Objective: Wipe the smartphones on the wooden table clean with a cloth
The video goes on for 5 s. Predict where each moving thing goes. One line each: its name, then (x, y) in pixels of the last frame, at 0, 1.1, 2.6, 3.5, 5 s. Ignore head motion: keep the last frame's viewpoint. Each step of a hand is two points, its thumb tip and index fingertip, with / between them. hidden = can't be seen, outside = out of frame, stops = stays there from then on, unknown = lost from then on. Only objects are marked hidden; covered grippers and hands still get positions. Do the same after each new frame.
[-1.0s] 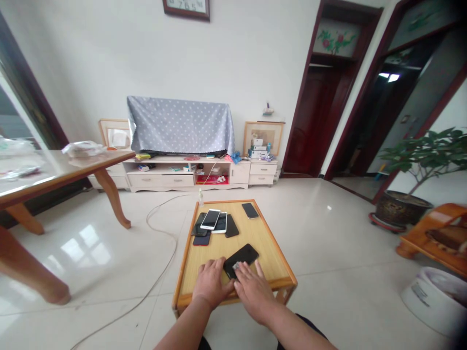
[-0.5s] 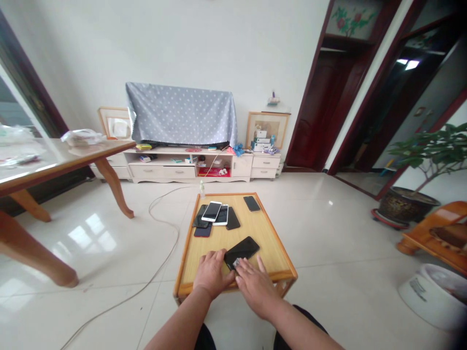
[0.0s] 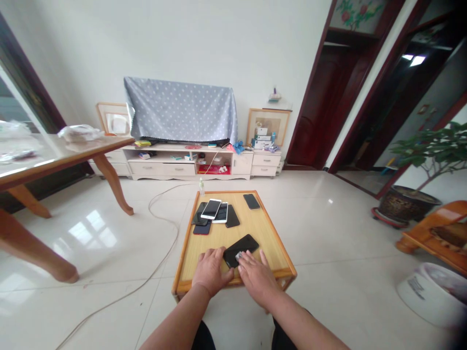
small white cleaning cloth: (240, 257) (226, 252) (238, 256) (232, 262) (230, 251)
right hand: (243, 265)/(237, 255) (227, 260)/(223, 253) (241, 267)/(237, 255) (238, 270)/(232, 260) (232, 257)/(227, 250)

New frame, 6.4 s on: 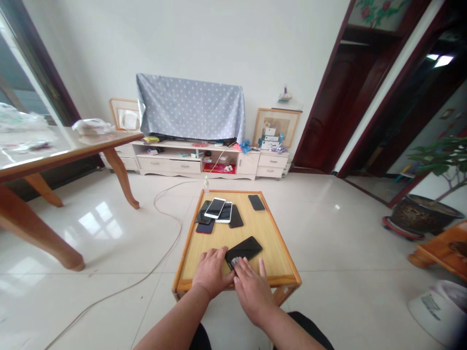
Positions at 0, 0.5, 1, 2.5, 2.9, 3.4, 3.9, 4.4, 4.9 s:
black smartphone with a white label on its back: (243, 253) (243, 253) (243, 253) (255, 253) (258, 253) (254, 251) (252, 247) stops
small white cleaning cloth: (236, 262) (234, 257) (245, 237) (260, 250) (255, 252) (245, 265) (242, 263) (241, 258) (242, 252)
right hand: (240, 273)/(235, 260) (238, 266)/(232, 256) (245, 245)/(241, 238) (263, 251)/(263, 250) (257, 256)/(254, 258) (252, 266)/(246, 269) (246, 263)/(240, 263) (244, 268)/(239, 270) (244, 263)/(237, 258)

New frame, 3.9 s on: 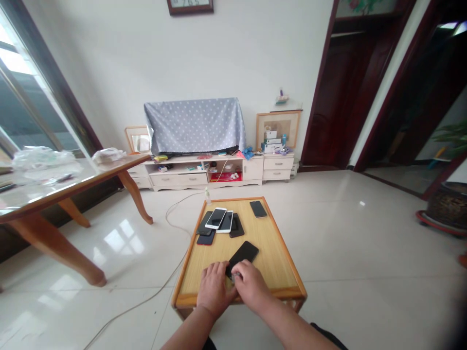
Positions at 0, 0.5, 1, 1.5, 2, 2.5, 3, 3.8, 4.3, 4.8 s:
small white cleaning cloth: (236, 276) (236, 271) (236, 264) (242, 253) (244, 244) (248, 244) (253, 252) (254, 251) (244, 256) (231, 258)
right hand: (241, 276)/(234, 276) (239, 281)/(234, 283) (236, 276)/(232, 270) (239, 264)/(237, 258) (240, 255)/(237, 249) (244, 255)/(242, 248) (251, 265)/(248, 256) (251, 266)/(248, 257) (242, 268)/(238, 260) (232, 270)/(226, 261)

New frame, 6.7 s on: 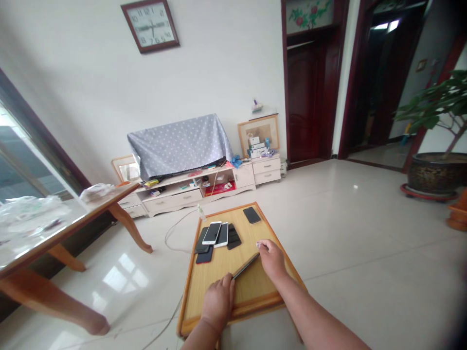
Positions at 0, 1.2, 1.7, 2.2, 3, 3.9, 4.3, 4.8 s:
black smartphone with a white label on its back: (245, 266) (245, 261) (243, 262) (243, 263) (241, 266) (244, 263) (243, 262) (237, 261)
small white cleaning cloth: (260, 245) (234, 265) (236, 263) (239, 259) (248, 251) (230, 267) (259, 246) (245, 264)
left hand: (231, 282)/(233, 281) (232, 278)/(234, 272) (231, 279)/(233, 272) (231, 279)/(233, 273) (231, 279)/(233, 273) (231, 278)/(234, 273) (231, 278)/(233, 274) (227, 275)/(228, 271)
right hand: (261, 244)/(258, 243) (237, 268)/(233, 268) (240, 262)/(237, 266) (243, 259)/(241, 264) (250, 249)/(249, 254) (234, 268)/(231, 270) (260, 242)/(260, 248) (249, 263)/(249, 266)

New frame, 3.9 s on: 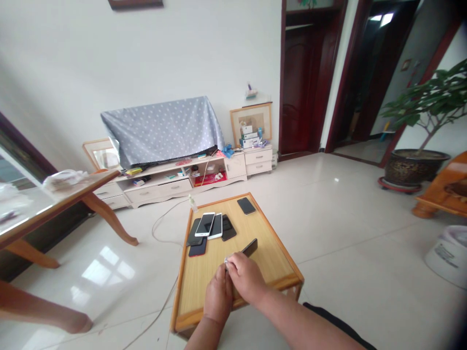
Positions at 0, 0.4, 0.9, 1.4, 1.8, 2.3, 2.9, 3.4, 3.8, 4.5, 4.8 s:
small white cleaning cloth: (228, 262) (257, 238) (242, 256) (249, 246) (249, 249) (247, 249) (244, 252) (247, 248) (244, 254) (236, 257) (231, 261)
left hand: (229, 273)/(231, 266) (229, 272)/(230, 267) (224, 269)/(225, 265) (222, 266)/(223, 259) (223, 265)/(224, 261) (222, 264)/(223, 264) (220, 269)/(221, 268) (229, 279)/(217, 263) (227, 285)/(221, 266) stops
right hand: (232, 262)/(229, 264) (258, 234)/(258, 239) (246, 255)/(246, 258) (254, 245)/(250, 244) (253, 248)/(251, 249) (252, 249)/(251, 250) (249, 253)/(249, 254) (251, 246)/(248, 245) (250, 253)/(246, 254) (234, 266)/(233, 257) (231, 266)/(230, 258)

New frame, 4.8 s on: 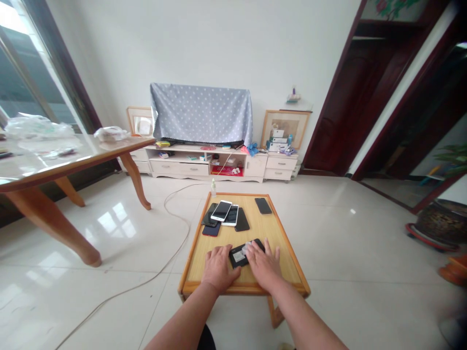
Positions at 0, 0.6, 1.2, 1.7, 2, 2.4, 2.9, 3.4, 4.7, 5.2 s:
small white cleaning cloth: (247, 249) (235, 252) (252, 247) (262, 248) (258, 254) (253, 264) (251, 261) (245, 252) (240, 251) (249, 241)
right hand: (248, 253)/(245, 247) (238, 256)/(233, 248) (252, 254)/(249, 247) (259, 255)/(259, 248) (256, 264)/(255, 254) (251, 274)/(252, 262) (252, 268)/(249, 257) (245, 264)/(241, 256) (244, 253)/(238, 248) (249, 247)/(245, 241)

